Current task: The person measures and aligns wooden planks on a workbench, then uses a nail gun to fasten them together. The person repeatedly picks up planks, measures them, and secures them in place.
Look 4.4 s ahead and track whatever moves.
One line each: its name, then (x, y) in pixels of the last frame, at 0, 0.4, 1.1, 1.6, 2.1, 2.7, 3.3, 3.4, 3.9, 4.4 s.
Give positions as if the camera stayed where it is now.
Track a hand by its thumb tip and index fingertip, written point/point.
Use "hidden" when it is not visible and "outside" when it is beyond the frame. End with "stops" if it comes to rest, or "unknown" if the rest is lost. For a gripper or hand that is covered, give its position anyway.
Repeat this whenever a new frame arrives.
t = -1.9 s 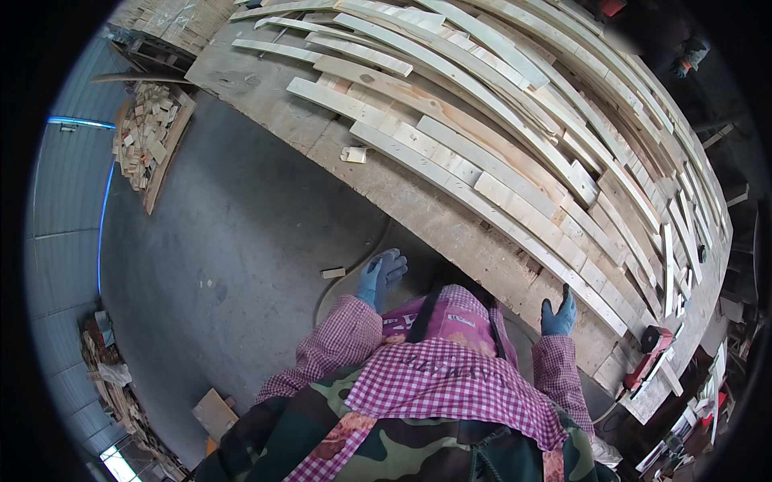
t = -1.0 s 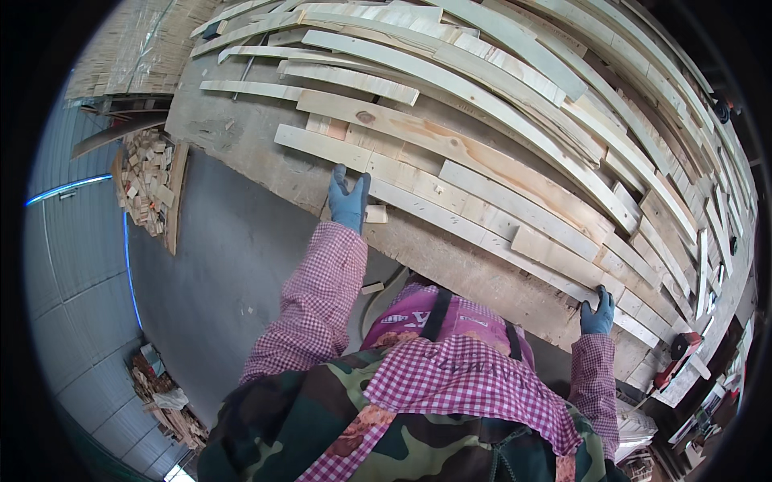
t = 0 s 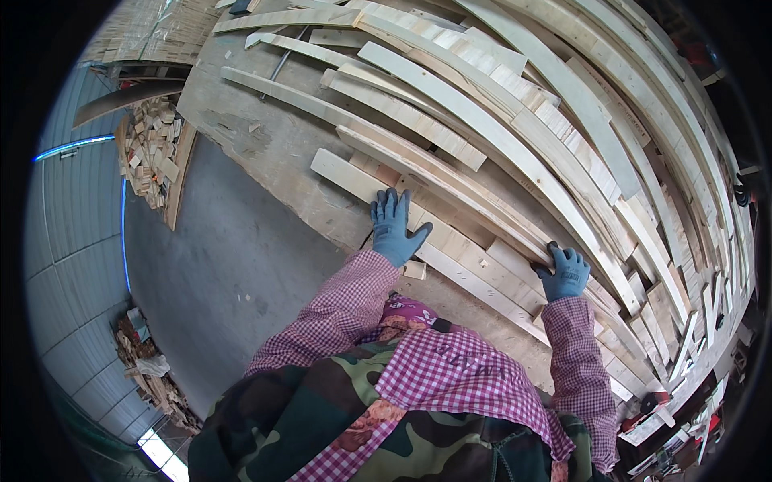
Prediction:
tan plank with a dark knot: (475, 200) (472, 248) (435, 263) (436, 261) (437, 259) (440, 257) (438, 242) (446, 239) stops
long narrow pale wood strip: (332, 113) (332, 113) (476, 205) (492, 229) (462, 188) (458, 196) (498, 228) stops
plywood plank with wavy grain: hidden hidden hidden (517, 224) (485, 181) (481, 197) (483, 166) (473, 177) (447, 265) (438, 263)
smooth whitish plank: (522, 154) (522, 154) (522, 154) (522, 154) (522, 154) (522, 154) (522, 154) (522, 154) (522, 154) (538, 190)
left hand: (426, 226)/(401, 189) (422, 195)/(424, 200) (400, 213)/(405, 204) unknown
right hand: (536, 270)/(550, 247) (511, 295)/(515, 276) (527, 256)/(547, 231) (527, 253)/(544, 238) (549, 252)/(566, 227) (545, 254)/(554, 239) (578, 271)/(573, 265) (564, 283)/(558, 277) (573, 247)/(597, 229) (580, 245)/(587, 228)

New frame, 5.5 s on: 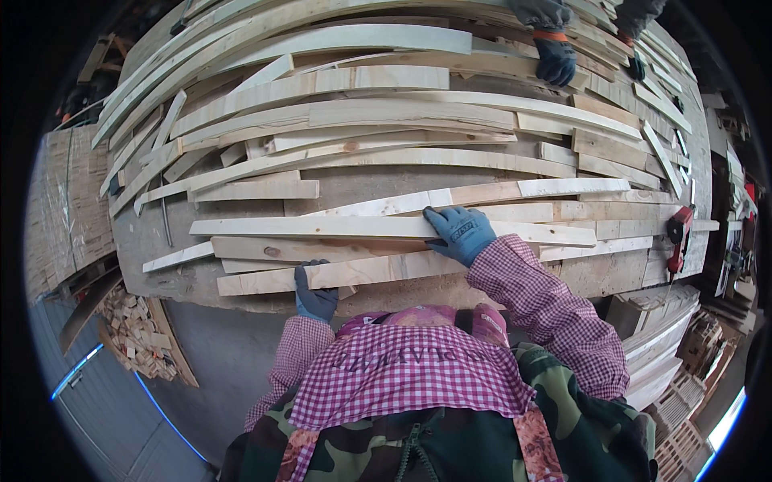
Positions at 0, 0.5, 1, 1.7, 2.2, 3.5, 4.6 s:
plywood plank with wavy grain: (356, 272) (360, 270) (364, 268) (332, 256) (299, 271) (299, 271) (292, 255)
smooth whitish plank: (392, 227) (314, 230) stops
long thin cream wood slat: (356, 158) (356, 158) (318, 156) (277, 228) (285, 273) (195, 303) (158, 303)
left hand: (299, 269)/(307, 264) (308, 269)/(320, 264) (315, 261)/(322, 261) (310, 260)/(311, 261) (309, 305)/(320, 299) (270, 355)/(279, 335) (254, 308)/(260, 300)
right hand: (429, 246)/(430, 213) (477, 174)/(483, 145) (491, 165)/(496, 143) (494, 299)/(498, 290) (491, 339)/(487, 307) (299, 369)/(269, 338) (368, 313)/(370, 288)

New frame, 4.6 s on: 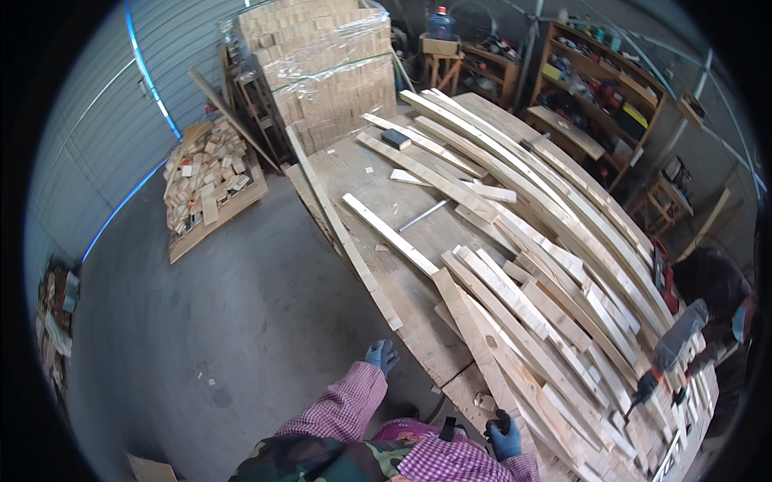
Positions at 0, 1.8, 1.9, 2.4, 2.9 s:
plywood plank with wavy grain: (480, 352) (465, 350) (466, 348) (471, 347) (493, 363)
left hand: (383, 341)/(385, 341) (351, 466)/(352, 459) (352, 462)/(353, 455) (355, 464)/(357, 460) (350, 469)/(352, 463)
right hand: (489, 425)/(498, 413) (408, 454)/(399, 424) (409, 452)/(401, 421) (439, 435)/(441, 404) (515, 439)/(523, 420)

